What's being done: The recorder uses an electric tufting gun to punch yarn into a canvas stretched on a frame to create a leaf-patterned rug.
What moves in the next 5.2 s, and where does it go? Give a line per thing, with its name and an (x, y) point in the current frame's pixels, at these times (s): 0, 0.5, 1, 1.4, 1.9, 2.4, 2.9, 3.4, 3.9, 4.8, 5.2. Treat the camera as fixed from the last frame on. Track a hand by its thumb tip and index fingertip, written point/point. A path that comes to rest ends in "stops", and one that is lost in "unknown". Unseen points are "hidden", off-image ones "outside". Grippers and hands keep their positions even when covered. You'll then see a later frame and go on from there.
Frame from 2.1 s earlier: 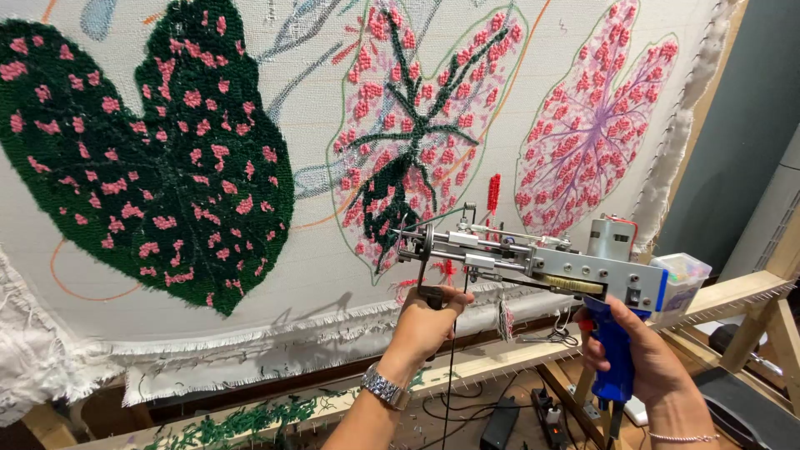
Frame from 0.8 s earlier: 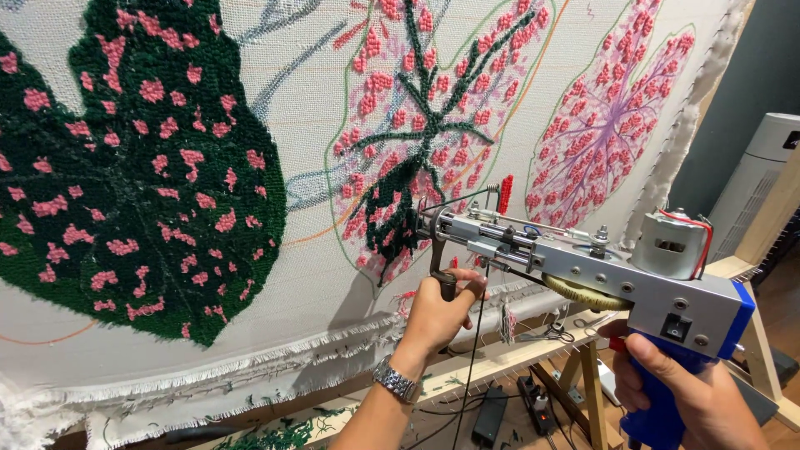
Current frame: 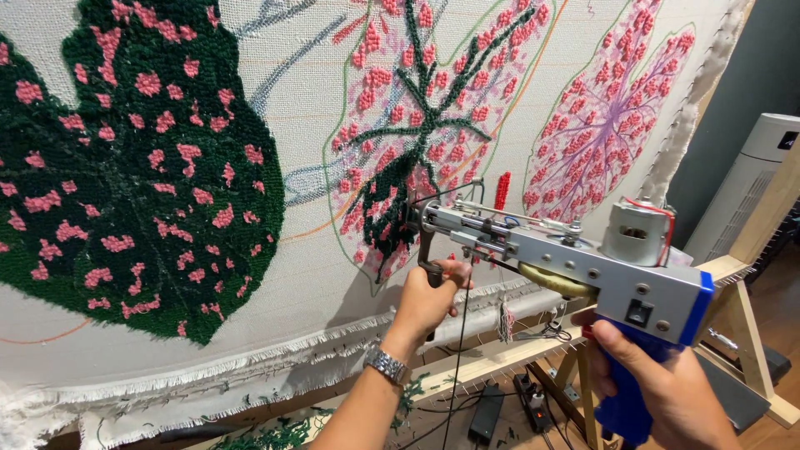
silver and blue electric tufting gun: (578, 267) (529, 285) (544, 299) (518, 275) (510, 274) (555, 289) (556, 290) (532, 258) (575, 281) (656, 278) (660, 269)
left hand: (464, 268)/(469, 273) (431, 259)/(437, 263) (436, 264)/(442, 275) (424, 252)/(423, 265) (417, 244)/(419, 252) (450, 264)/(446, 258) (442, 263)/(445, 259) (434, 244)/(439, 246) (460, 273)/(464, 256) (457, 237)/(433, 220) (399, 188)/(395, 183)
right hand: (601, 329)/(593, 329) (532, 351)/(523, 334) (542, 365)/(530, 350) (515, 339)/(509, 330) (505, 334)/(507, 328) (554, 357)/(553, 351) (555, 362)/(543, 353) (537, 321)/(535, 323) (587, 355)/(581, 347) (675, 351)/(636, 326) (678, 352)/(642, 324)

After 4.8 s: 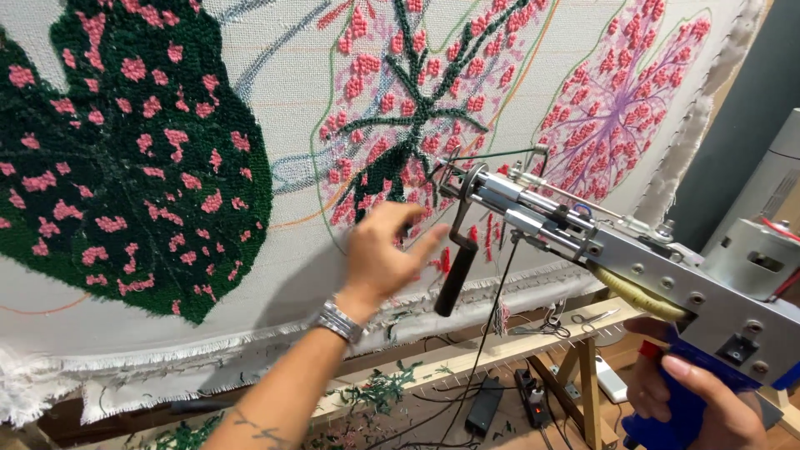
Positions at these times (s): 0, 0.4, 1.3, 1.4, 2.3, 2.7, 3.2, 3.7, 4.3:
silver and blue electric tufting gun: (656, 283) (665, 274) (649, 285) (645, 285) (633, 286) (632, 285) (632, 287) (626, 288) (626, 286)
left hand: (445, 231)/(424, 214) (390, 181)/(387, 176) (389, 194)/(387, 190) (387, 189)/(385, 185) (368, 172)/(367, 172) (388, 197)/(386, 185) (400, 231)/(394, 197) (403, 241)/(391, 192) (400, 235)/(388, 190)

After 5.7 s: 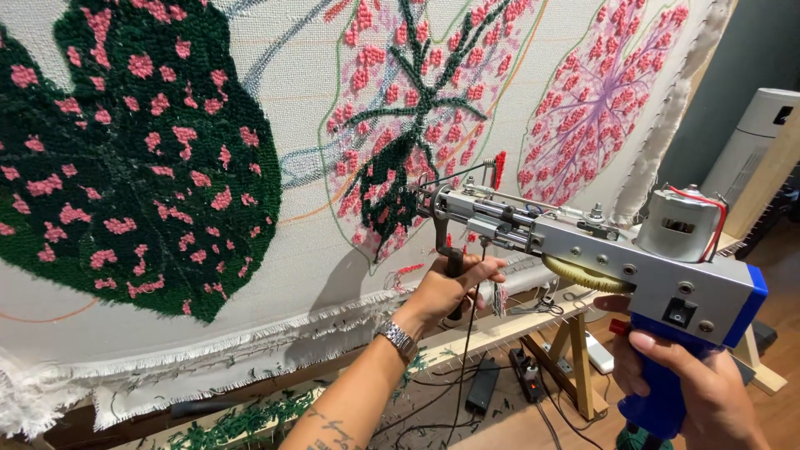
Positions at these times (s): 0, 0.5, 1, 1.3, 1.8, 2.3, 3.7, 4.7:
silver and blue electric tufting gun: (606, 262) (611, 265) (597, 258) (586, 249) (558, 244) (553, 243) (633, 265) (601, 249)
left hand: (490, 262)/(494, 273) (495, 281)/(500, 291) (493, 277)/(492, 289) (487, 271)/(489, 281) (474, 248)/(478, 253) (472, 238)/(469, 237) (514, 265)/(515, 261) (489, 270)/(496, 278)
right hand: (637, 337)/(623, 326) (643, 340)/(620, 323) (630, 330)/(610, 315) (618, 321)/(611, 318) (582, 313)/(569, 295) (569, 318)/(556, 306) (671, 350)/(649, 327) (632, 326)/(607, 312)

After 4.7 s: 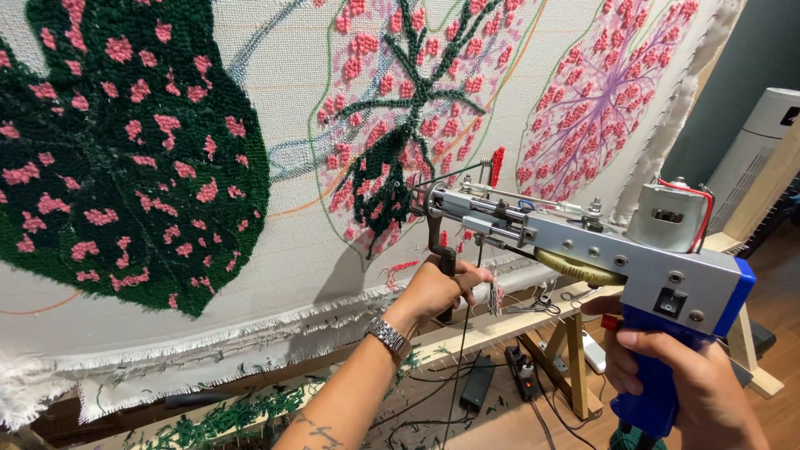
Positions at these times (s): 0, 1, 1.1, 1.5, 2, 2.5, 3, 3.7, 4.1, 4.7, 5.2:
silver and blue electric tufting gun: (598, 254) (557, 239) (549, 239) (541, 232) (554, 220) (618, 249) (610, 259) (639, 273) (667, 285) (672, 290) (675, 288)
left hand: (483, 272)/(490, 280) (471, 254)/(469, 256) (469, 251)/(467, 252) (462, 239)/(461, 242) (466, 229)/(467, 223) (496, 247)/(505, 250) (494, 271)/(496, 270) (506, 276)/(513, 271) (448, 245)/(441, 229) (436, 213)/(438, 200) (408, 219)/(424, 222)
right hand: (626, 334)/(602, 318) (576, 314)/(557, 300) (571, 314)/(553, 299) (560, 305)/(545, 293) (570, 296)/(553, 279) (653, 342)/(629, 310) (647, 347)/(616, 318) (686, 368)/(643, 331) (707, 369)/(654, 336) (712, 374)/(650, 335) (712, 373)/(643, 334)

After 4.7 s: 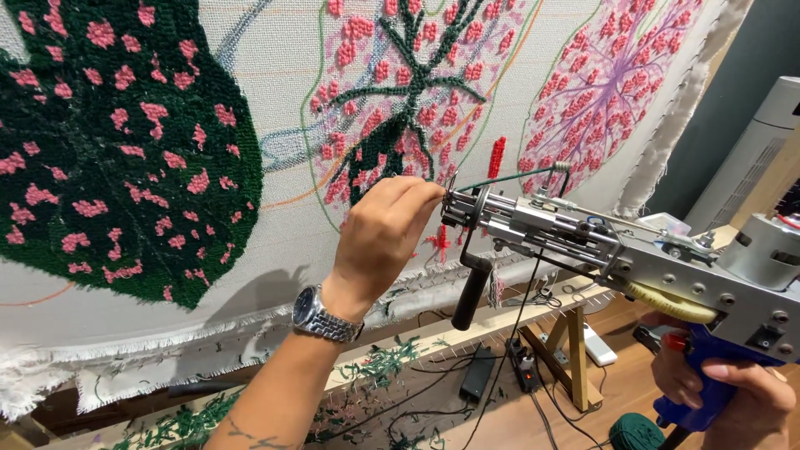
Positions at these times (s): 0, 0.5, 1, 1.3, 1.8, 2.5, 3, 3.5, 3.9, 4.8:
silver and blue electric tufting gun: (678, 283) (681, 280) (663, 281) (660, 281) (667, 287) (680, 294) (667, 290) (671, 293) (675, 292) (627, 268)
left hand: (435, 201)/(437, 187) (406, 207)/(423, 211) (413, 212)/(423, 206) (383, 193)/(416, 207) (427, 211)/(438, 208) (424, 213)/(442, 206) (438, 227)/(439, 208) (415, 210)/(413, 217) (428, 216)/(435, 214) (496, 273)/(494, 291)
right hand: (717, 369)/(653, 328) (717, 367)/(647, 327) (702, 362)/(633, 320) (702, 362)/(636, 328) (706, 366)/(639, 328) (718, 371)/(648, 332) (702, 368)/(638, 334) (706, 371)/(639, 331) (711, 372)/(644, 334) (683, 341)/(630, 311)

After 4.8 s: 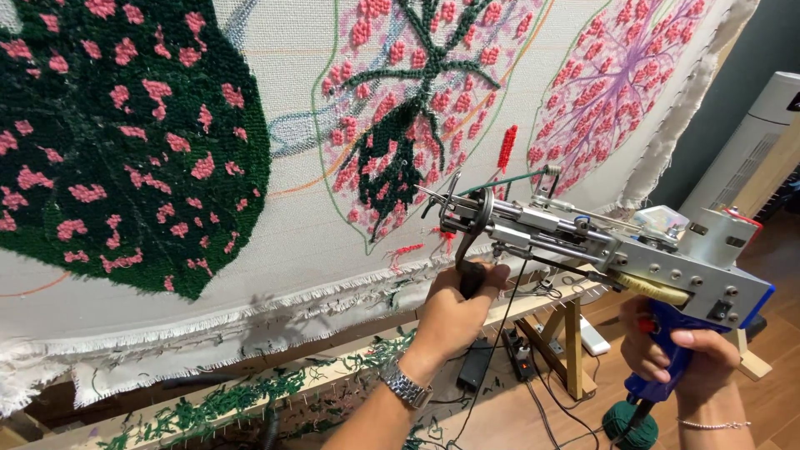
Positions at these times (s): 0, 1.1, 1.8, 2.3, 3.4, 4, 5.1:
silver and blue electric tufting gun: (638, 265) (610, 246) (617, 274) (600, 280) (616, 292) (619, 294) (625, 279)
left hand: (504, 270)/(501, 288) (497, 276)/(504, 277) (439, 251)/(449, 233) (438, 263)/(446, 252) (448, 267)/(454, 254) (447, 264)/(456, 250) (488, 298)/(493, 269)
right hand: (691, 339)/(636, 308) (663, 300)/(613, 312) (708, 306)/(617, 330) (689, 304)/(611, 336) (714, 324)/(626, 348) (701, 342)/(620, 334) (716, 340)/(630, 324)

